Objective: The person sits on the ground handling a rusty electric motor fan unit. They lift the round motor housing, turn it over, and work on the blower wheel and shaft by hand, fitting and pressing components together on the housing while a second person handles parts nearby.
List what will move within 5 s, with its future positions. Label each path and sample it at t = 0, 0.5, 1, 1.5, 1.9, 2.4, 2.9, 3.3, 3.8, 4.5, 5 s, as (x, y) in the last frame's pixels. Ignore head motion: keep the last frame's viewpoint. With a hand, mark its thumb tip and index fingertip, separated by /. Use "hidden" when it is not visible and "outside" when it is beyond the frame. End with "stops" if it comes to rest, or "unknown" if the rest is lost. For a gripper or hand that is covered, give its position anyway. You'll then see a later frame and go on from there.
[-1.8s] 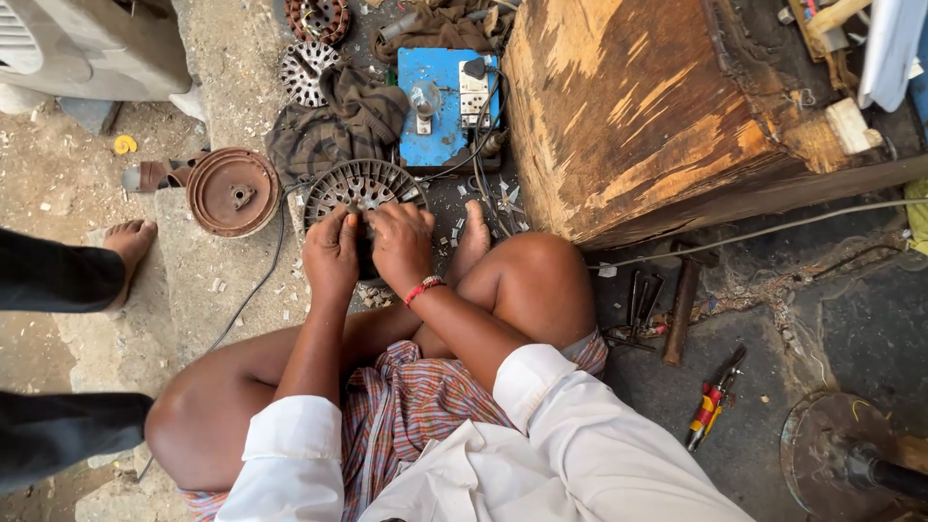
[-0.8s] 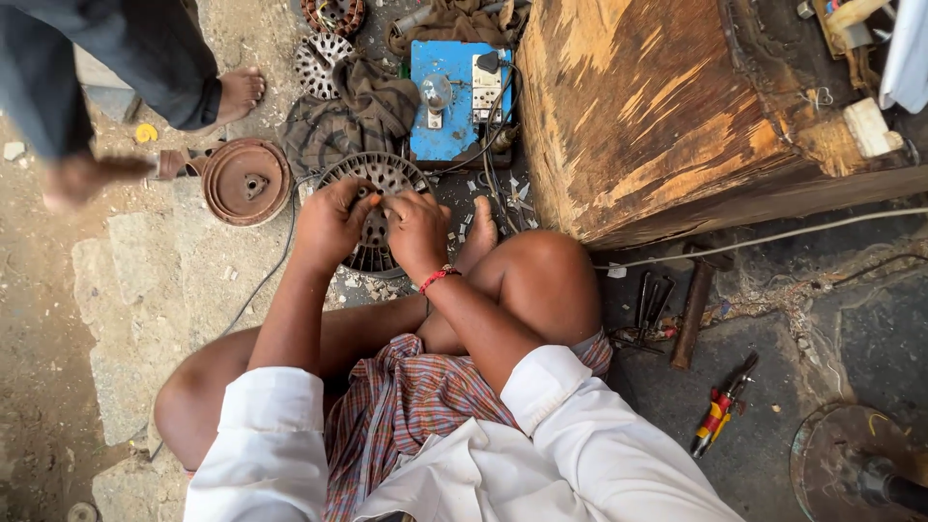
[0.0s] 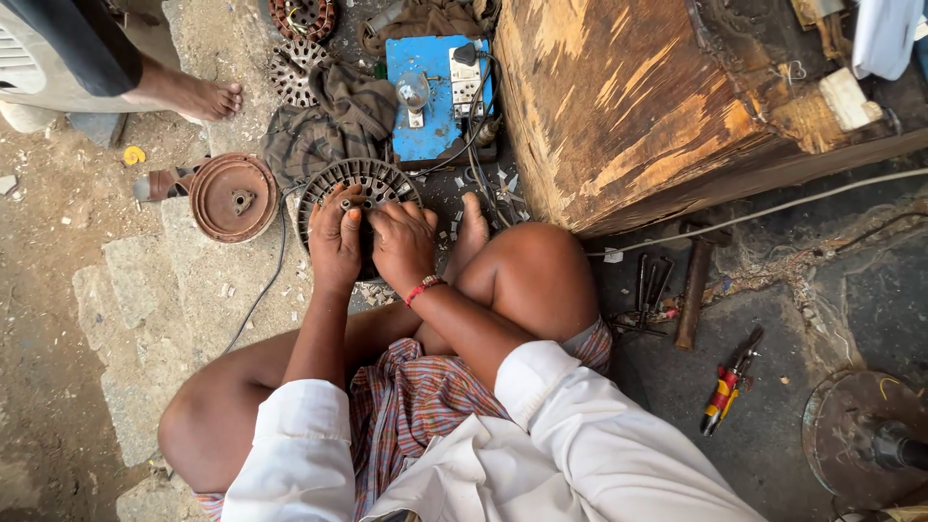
left hand: (357, 207)/(363, 200) (358, 210)/(364, 201) (358, 208)/(364, 199) (359, 209)/(367, 201) (356, 209)/(364, 199) (352, 203)/(361, 195) (357, 203)/(340, 201) (353, 209)/(347, 203) stops

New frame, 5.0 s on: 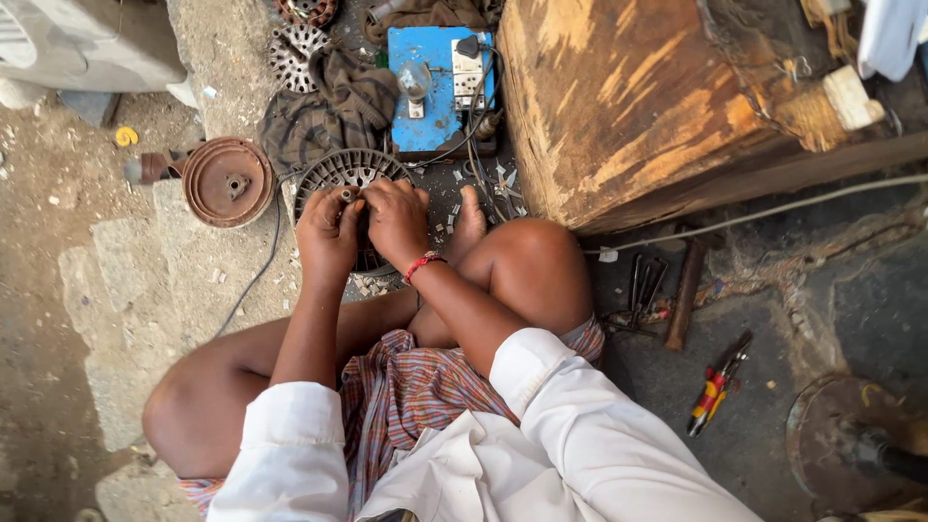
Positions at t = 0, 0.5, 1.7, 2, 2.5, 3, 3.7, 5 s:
round slotted metal motor wheel with shaft: (357, 207) (362, 205) (368, 211) (366, 211) (365, 212) (363, 213) (360, 220) (375, 212)
left hand: (354, 203)/(350, 191) (373, 200)/(362, 187) (380, 204)/(368, 191) (377, 205)/(365, 191) (378, 198)/(354, 201) (374, 210)/(352, 212) (365, 221)/(353, 220) (396, 254)/(355, 203)
right hand: (378, 208)/(363, 199) (392, 198)/(384, 188) (408, 202)/(395, 192) (407, 206)/(396, 197) (412, 187)/(403, 178) (390, 201)/(375, 193) (376, 221)/(359, 211) (409, 227)/(397, 223)

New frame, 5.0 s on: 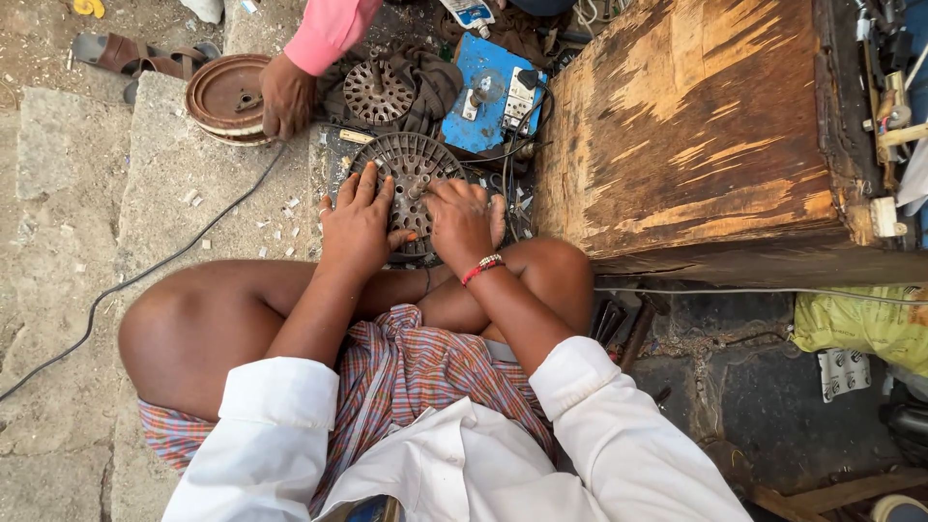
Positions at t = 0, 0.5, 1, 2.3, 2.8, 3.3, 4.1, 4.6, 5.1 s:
left hand: (410, 238)/(388, 178) (407, 242)/(390, 176) (400, 242)/(383, 171) (380, 231)/(381, 173) (381, 228)/(381, 172) (400, 230)/(377, 175) (410, 232)/(379, 173) (419, 198)/(405, 176) (414, 195)/(404, 178)
right hand: (435, 217)/(425, 210) (435, 220)/(424, 207) (420, 224)/(410, 214) (410, 230)/(395, 221) (433, 223)/(417, 211) (445, 211)/(428, 198) (441, 211)/(429, 206) (433, 171)/(419, 170) (430, 174)/(410, 168)

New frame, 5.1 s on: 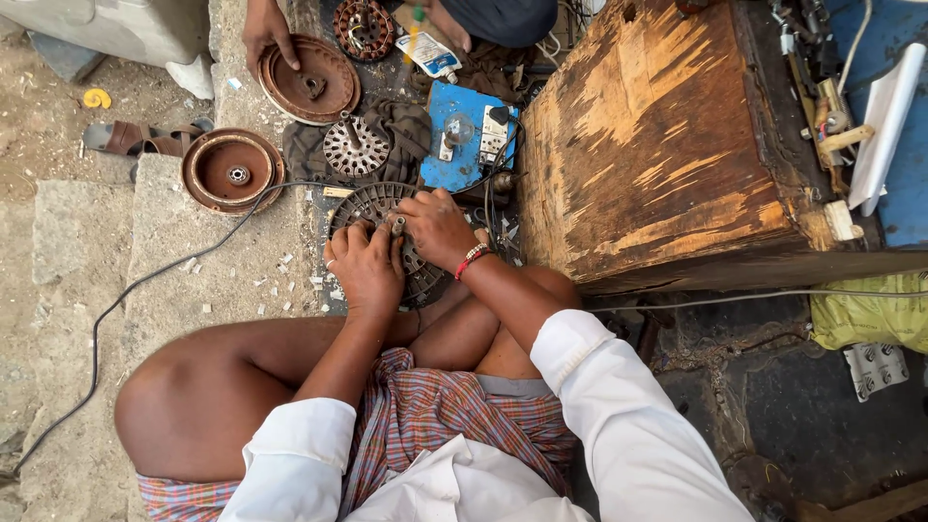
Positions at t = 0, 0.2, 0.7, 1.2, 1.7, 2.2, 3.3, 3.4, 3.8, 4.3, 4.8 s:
right hand: (412, 217)/(391, 213) (411, 208)/(395, 200) (405, 223)/(392, 212) (400, 223)/(391, 211) (405, 223)/(390, 210) (404, 227)/(387, 217) (398, 223)/(375, 221) (399, 221)/(374, 223) (393, 219)/(369, 223) stops

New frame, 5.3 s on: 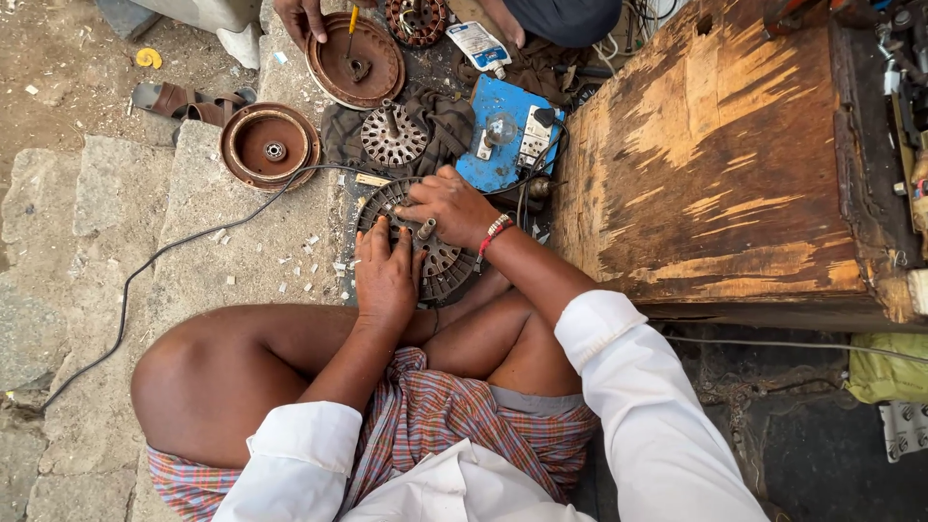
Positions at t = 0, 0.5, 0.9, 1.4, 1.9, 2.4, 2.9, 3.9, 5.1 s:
left hand: (421, 251)/(403, 228) (422, 250)/(402, 226) (422, 251)/(403, 225) (423, 250)/(404, 225) (423, 251)/(404, 226) (423, 250)/(404, 226) (422, 251)/(403, 226) (424, 251)/(405, 231) (435, 269)/(412, 223)
right hand: (425, 213)/(402, 217) (421, 211)/(398, 214) (431, 210)/(406, 211) (429, 216)/(408, 214) (429, 212)/(406, 208) (433, 214)/(409, 208) (430, 214)/(407, 212) (447, 222)/(432, 230) (469, 248)/(455, 246)

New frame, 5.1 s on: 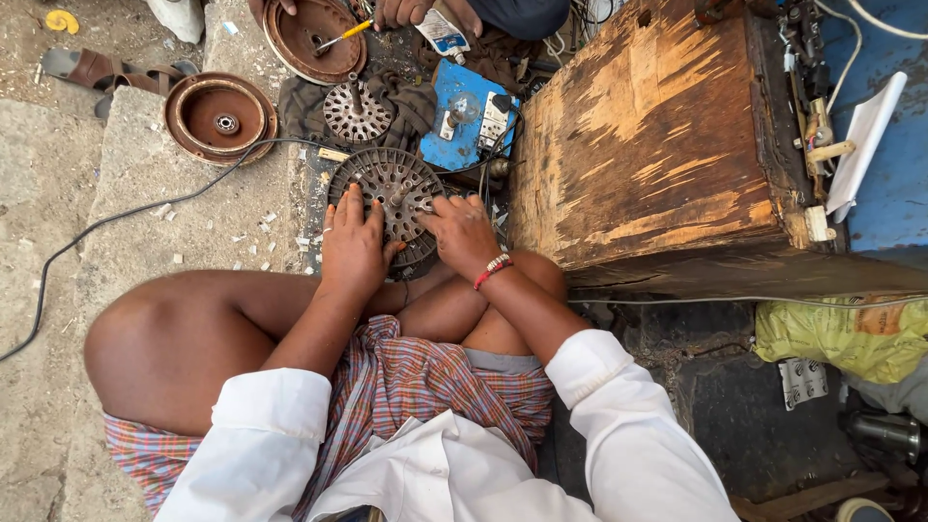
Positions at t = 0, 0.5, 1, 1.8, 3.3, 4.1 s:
left hand: (398, 246)/(376, 201) (398, 247)/(374, 200) (395, 247)/(373, 202) (394, 247)/(373, 203) (394, 248)/(373, 205) (374, 242)/(368, 195)
right hand: (433, 224)/(418, 222) (438, 223)/(422, 218) (437, 221)/(420, 219) (448, 221)/(428, 218) (435, 222)/(416, 218) (410, 236)/(394, 231)

